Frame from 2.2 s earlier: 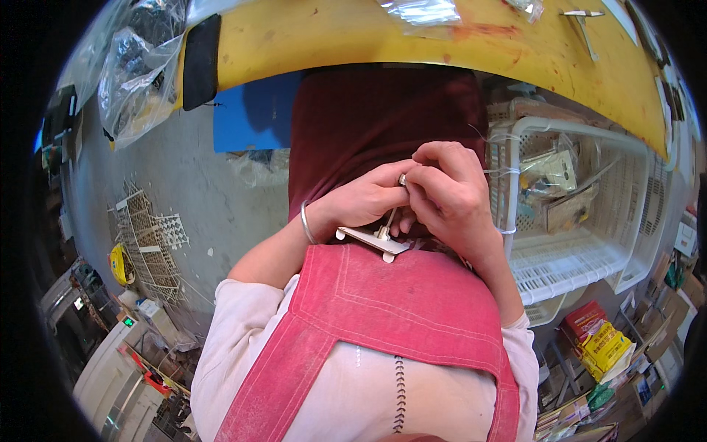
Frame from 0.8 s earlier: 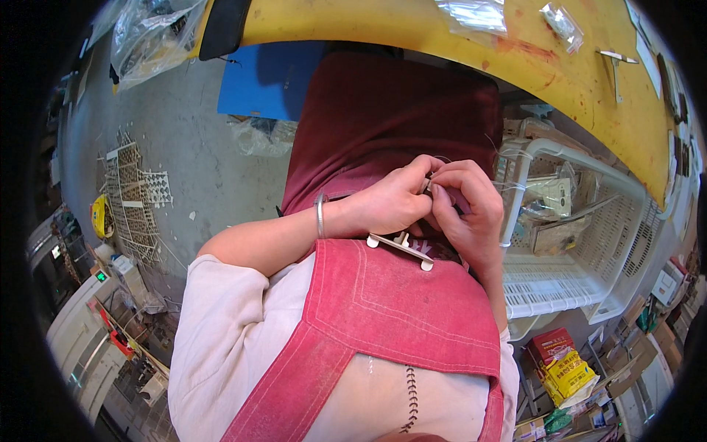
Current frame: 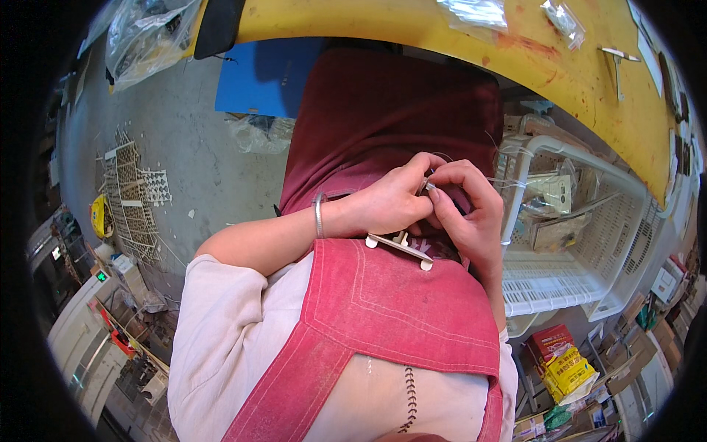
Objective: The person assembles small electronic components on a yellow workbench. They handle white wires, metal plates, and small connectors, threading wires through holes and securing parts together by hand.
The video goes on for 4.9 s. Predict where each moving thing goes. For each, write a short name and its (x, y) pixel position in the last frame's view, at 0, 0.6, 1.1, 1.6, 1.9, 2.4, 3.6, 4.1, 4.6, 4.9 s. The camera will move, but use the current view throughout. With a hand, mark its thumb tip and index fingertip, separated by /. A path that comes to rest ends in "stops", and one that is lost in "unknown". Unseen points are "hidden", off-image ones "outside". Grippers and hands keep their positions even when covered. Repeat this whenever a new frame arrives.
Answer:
left hand: (436, 202)/(447, 172) (415, 181)/(427, 174) (415, 185)/(423, 178) (413, 187)/(416, 179) (419, 192)/(427, 175) stops
right hand: (434, 192)/(436, 182) (434, 194)/(438, 181) (438, 196)/(442, 184) (435, 197)/(442, 183) (432, 196)/(441, 181) (434, 198)/(440, 178) (438, 200)/(442, 188) (442, 196)/(443, 196) stops

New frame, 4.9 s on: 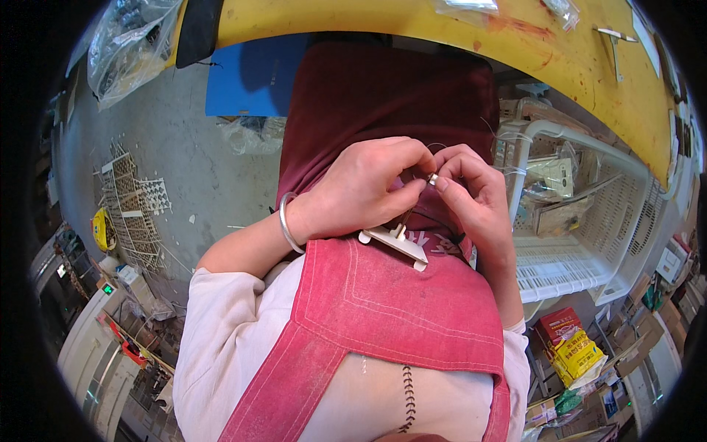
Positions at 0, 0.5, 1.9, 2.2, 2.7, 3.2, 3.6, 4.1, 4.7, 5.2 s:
wooden stand with square base and wired post: (399, 235) (398, 236) (502, 192) (610, 123) (599, 78) (595, 75) (595, 76) (591, 74) (584, 69) (586, 71)
wooden stand with square base and post: (615, 44) (615, 44) (615, 44) (615, 44) (615, 44) (615, 44) (615, 44) (615, 44) (615, 44) (606, 33)
thin white wire: (432, 149) (429, 151) (553, 140) (646, 99) (616, 66) (605, 72) (604, 77) (602, 80) (598, 61) (600, 72)
left hand: (416, 183)/(425, 169) (415, 179)/(421, 168) (537, 139)/(549, 133) (637, 91)/(637, 85) (608, 57)/(604, 53) (592, 59)/(589, 55) (591, 63)/(588, 60) (589, 64)/(586, 61) (598, 39)/(593, 34) (591, 18)/(595, 36)
right hand: (439, 183)/(441, 187) (437, 184)/(440, 188) (546, 157)/(558, 166) (641, 111)/(653, 122) (615, 71)/(621, 76) (604, 82)/(607, 86) (604, 89)/(600, 87) (598, 80)/(595, 79) (591, 67)/(585, 68) (588, 68)/(583, 70)

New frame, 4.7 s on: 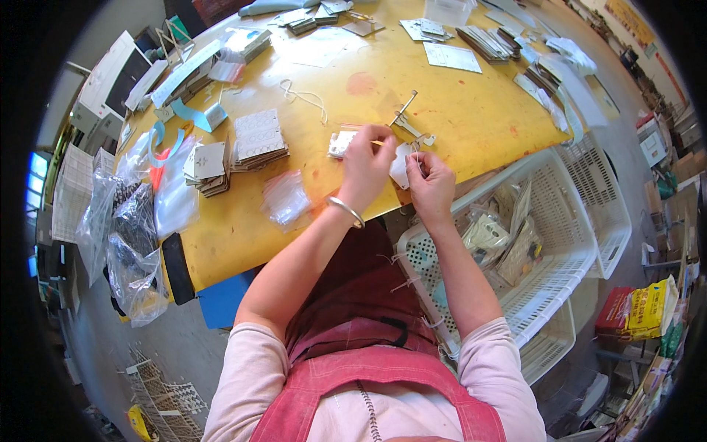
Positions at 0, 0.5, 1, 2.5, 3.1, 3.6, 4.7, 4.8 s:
wooden stand with square base and post: (407, 116) (405, 113) (373, 119) (387, 133) (388, 131) (384, 129) stops
thin white wire: (407, 149) (417, 153) (421, 161) (412, 153) (412, 151) (420, 153) (414, 157) (415, 157)
left hand: (389, 138)/(387, 135) (391, 111)/(403, 122) (355, 123)/(370, 129) (368, 133)/(378, 137) (368, 131)/(379, 135) (366, 126)/(377, 135) (403, 169)/(400, 164) (402, 169)/(399, 165)

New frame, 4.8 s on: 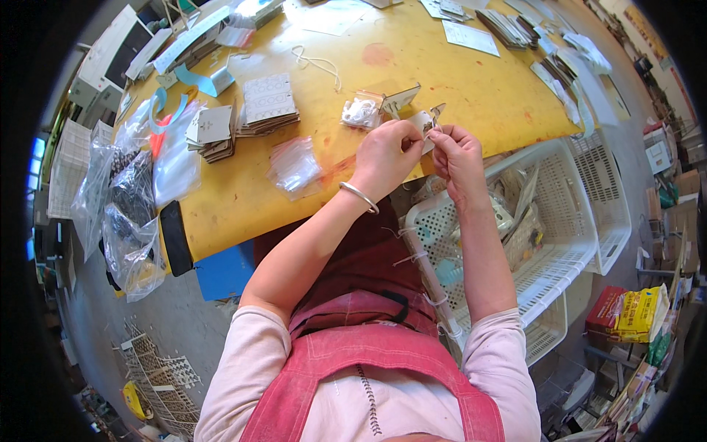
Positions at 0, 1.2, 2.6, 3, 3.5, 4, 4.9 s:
left hand: (417, 143)/(414, 138) (405, 142)/(398, 139) (416, 141)/(415, 147) (415, 141)/(416, 149) (414, 141)/(415, 157) (417, 149)/(415, 153) (406, 136)/(395, 131)
right hand: (432, 132)/(432, 136) (430, 138)/(430, 138) (423, 142)/(421, 143) (423, 144)/(418, 143) (421, 145)/(416, 141) (422, 144)/(419, 145) (429, 136)/(429, 138)

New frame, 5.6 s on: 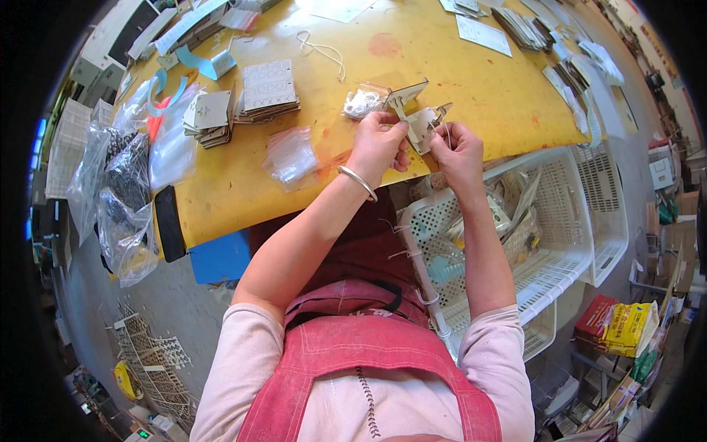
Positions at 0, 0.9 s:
left hand: (407, 123)/(399, 122) (415, 129)/(414, 151)

